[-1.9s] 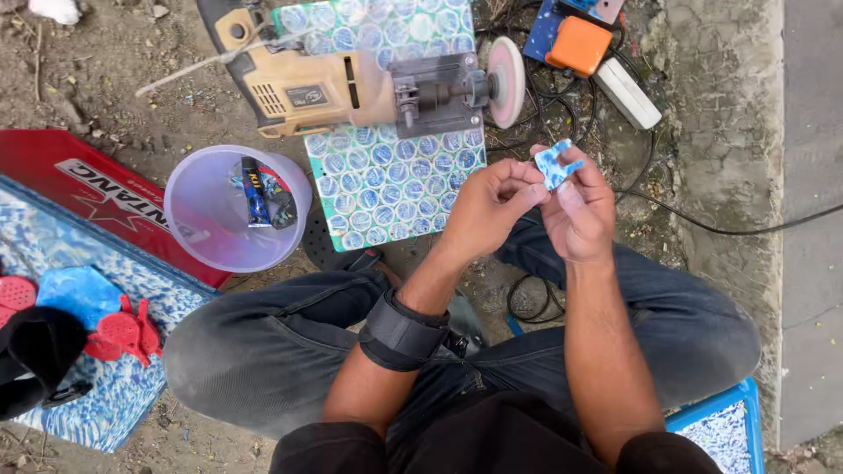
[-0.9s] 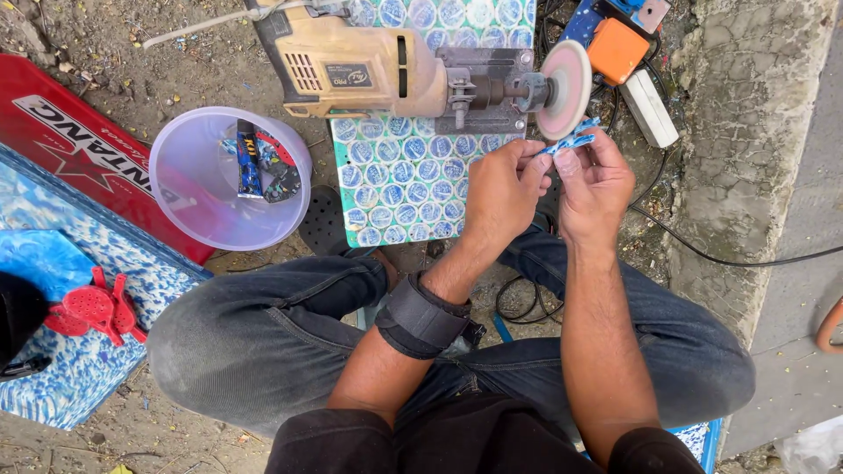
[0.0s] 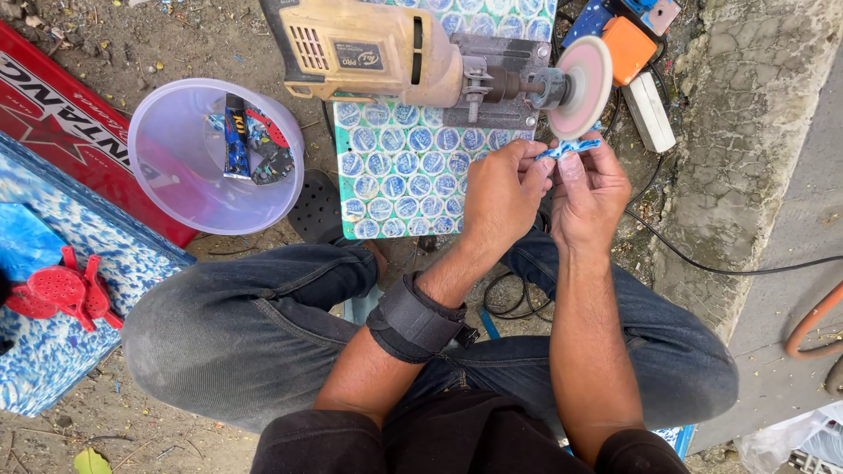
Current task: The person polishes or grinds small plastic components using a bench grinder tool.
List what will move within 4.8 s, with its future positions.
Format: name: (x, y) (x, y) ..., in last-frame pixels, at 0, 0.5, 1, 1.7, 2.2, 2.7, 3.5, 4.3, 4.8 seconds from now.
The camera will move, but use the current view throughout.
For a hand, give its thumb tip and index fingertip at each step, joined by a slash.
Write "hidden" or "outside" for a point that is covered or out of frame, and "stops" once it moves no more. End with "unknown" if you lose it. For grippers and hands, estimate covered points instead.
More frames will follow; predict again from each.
small blue and white marbled plastic piece: (569, 149) (569, 146) (565, 143) (556, 147) (550, 143) (556, 150) (553, 153) (556, 143) (545, 149)
left hand: (550, 161)/(547, 150) (551, 158)/(548, 149) (549, 154)/(543, 147) (543, 165)/(535, 159) (539, 164)/(532, 160) (549, 173)/(541, 166) (552, 178)/(542, 173) (559, 156)/(548, 152) (550, 170)/(538, 163)
right hand: (566, 154)/(576, 133) (568, 150)/(577, 123) (564, 146)/(574, 121) (557, 154)/(572, 121) (553, 151)/(560, 124) (559, 160)/(565, 131) (566, 163)/(555, 143) (570, 146)/(563, 124) (562, 158)/(554, 139)

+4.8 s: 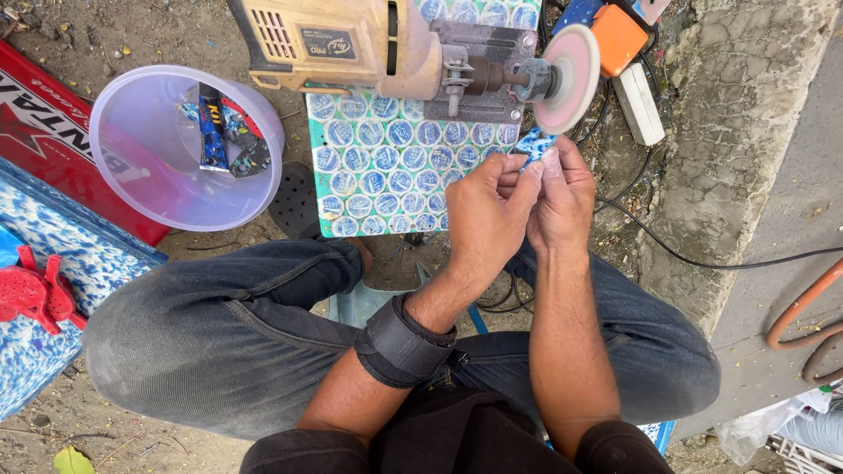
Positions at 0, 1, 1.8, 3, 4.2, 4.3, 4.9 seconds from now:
small blue and white marbled plastic piece: (533, 146) (548, 158) (541, 157) (549, 175) (526, 157) (521, 156) (538, 146)
left hand: (538, 169)/(526, 161) (528, 173)/(526, 177) (519, 175)/(522, 178) (523, 175)/(524, 162) (506, 167)/(506, 160) (501, 156)/(500, 148) (520, 141)/(517, 130)
right hand: (551, 155)/(543, 135) (556, 165)/(570, 148) (549, 161)/(567, 141) (552, 188)/(580, 177) (538, 166)/(549, 150) (530, 166)/(540, 153) (542, 159)/(555, 138)

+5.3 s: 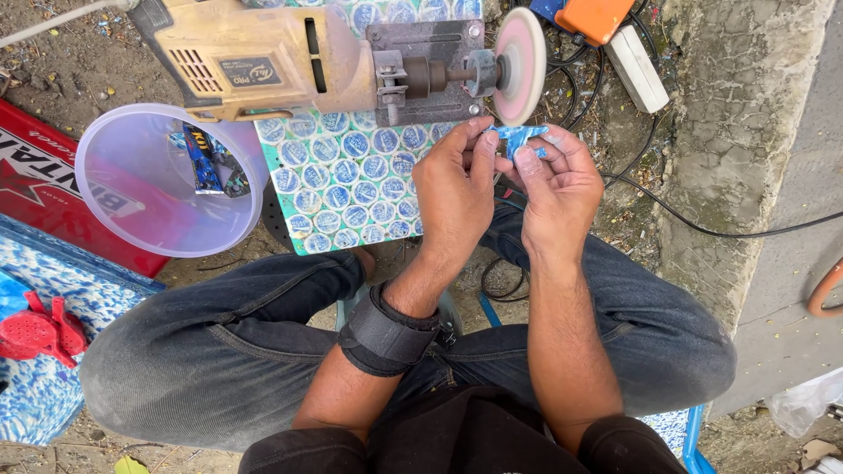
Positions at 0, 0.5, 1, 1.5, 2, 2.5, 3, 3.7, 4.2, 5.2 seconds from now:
small blue and white marbled plastic piece: (516, 137) (517, 135) (508, 137) (483, 142) (498, 138) (505, 143) (497, 140) (521, 126) (494, 140) (524, 129)
left hand: (492, 135)/(490, 121) (491, 134)/(486, 122) (486, 134)/(480, 123) (459, 147)/(452, 139) (473, 147)/(465, 134) (487, 167)/(477, 160) (478, 159)/(469, 151) (493, 151)/(487, 138) (474, 165)/(466, 153) (495, 137)/(488, 125)
right hand: (523, 151)/(540, 130) (526, 147)/(539, 127) (520, 149)/(526, 131) (499, 152)/(503, 134) (510, 150)/(519, 124) (518, 144)/(521, 121) (508, 141)/(516, 114) (531, 130)/(540, 106) (504, 143)/(511, 116) (535, 141)/(550, 112)

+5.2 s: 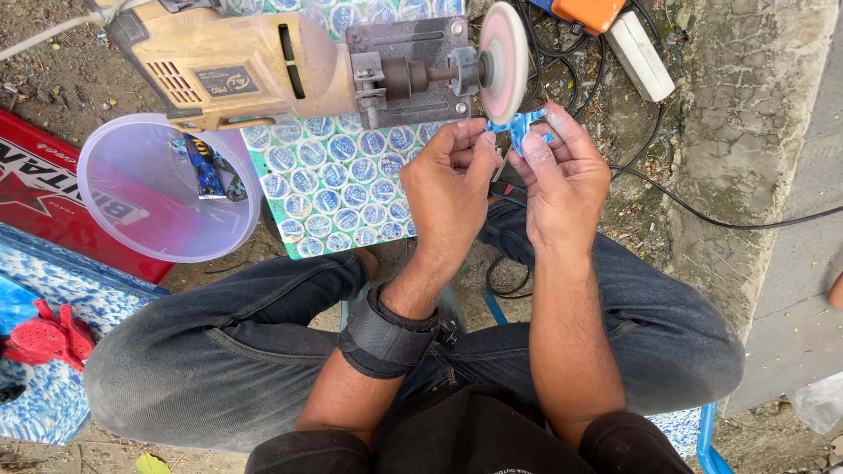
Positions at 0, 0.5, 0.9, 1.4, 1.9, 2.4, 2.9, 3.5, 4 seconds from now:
small blue and white marbled plastic piece: (519, 128) (526, 139) (526, 142) (520, 146) (519, 145) (530, 130) (519, 130) (495, 132) (492, 138)
left hand: (488, 137)/(482, 124) (494, 136)/(482, 127) (496, 136)/(482, 122) (503, 145)/(488, 131) (493, 142)/(488, 125) (503, 139)/(501, 126) (492, 141)/(490, 127) (475, 138)/(469, 119) (467, 151)/(464, 134)
right hand: (532, 139)/(548, 109) (526, 157)/(553, 128) (516, 162)/(547, 144) (515, 157)/(534, 149) (523, 155)/(532, 145) (534, 141)/(549, 117) (524, 139)/(537, 119) (507, 138)/(543, 104) (500, 145)/(542, 116)

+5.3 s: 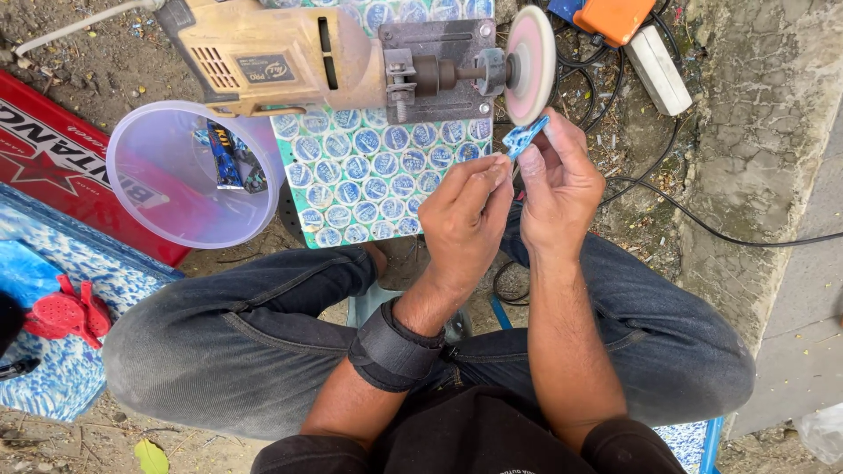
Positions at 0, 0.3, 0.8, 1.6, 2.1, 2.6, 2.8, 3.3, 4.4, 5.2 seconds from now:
small blue and white marbled plastic piece: (524, 137) (534, 141) (529, 139) (515, 128) (513, 127) (538, 127) (551, 152) (543, 154) (524, 145) (531, 132)
left hand: (508, 173)/(504, 164) (514, 180)/(512, 163) (513, 179)/(508, 164) (512, 155)/(511, 138) (505, 157)/(503, 140) (518, 163)/(517, 150) (525, 191)/(521, 184) (519, 184)/(509, 162) (516, 173)/(515, 157) (497, 156)/(491, 141)
right hand: (524, 151)/(545, 115) (536, 157)/(557, 115) (536, 158)/(558, 118) (531, 131)/(547, 95) (527, 132)/(540, 99) (548, 135)/(557, 99) (577, 163)/(581, 131) (550, 168)/(577, 131) (541, 166)/(541, 131) (539, 150)/(543, 119)

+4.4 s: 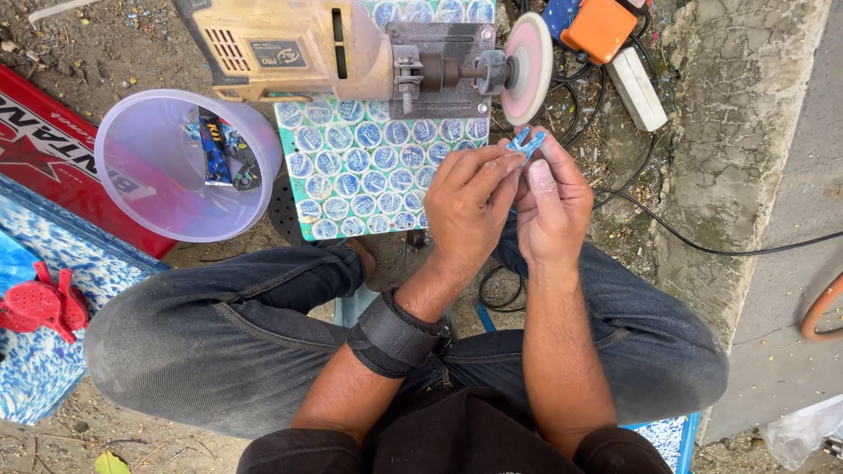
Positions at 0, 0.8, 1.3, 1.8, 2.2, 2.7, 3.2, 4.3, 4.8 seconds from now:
small blue and white marbled plastic piece: (524, 145) (530, 134) (546, 125) (540, 119) (523, 127) (512, 138) (529, 138) (507, 142) (525, 135)
left hand: (516, 171)/(517, 155) (499, 154)/(493, 140) (514, 149)/(509, 135) (511, 140)/(503, 126) (503, 146)/(495, 130) (486, 163)/(478, 154) (512, 152)/(506, 133) (493, 155)/(489, 135) (510, 159)/(507, 138)
right hand: (538, 167)/(539, 134) (537, 152)/(541, 123) (548, 133)/(550, 118) (542, 125)/(539, 103) (527, 133)/(522, 112) (517, 148)/(517, 137) (518, 155)/(527, 144) (504, 162)/(509, 148) (530, 146)/(531, 133)

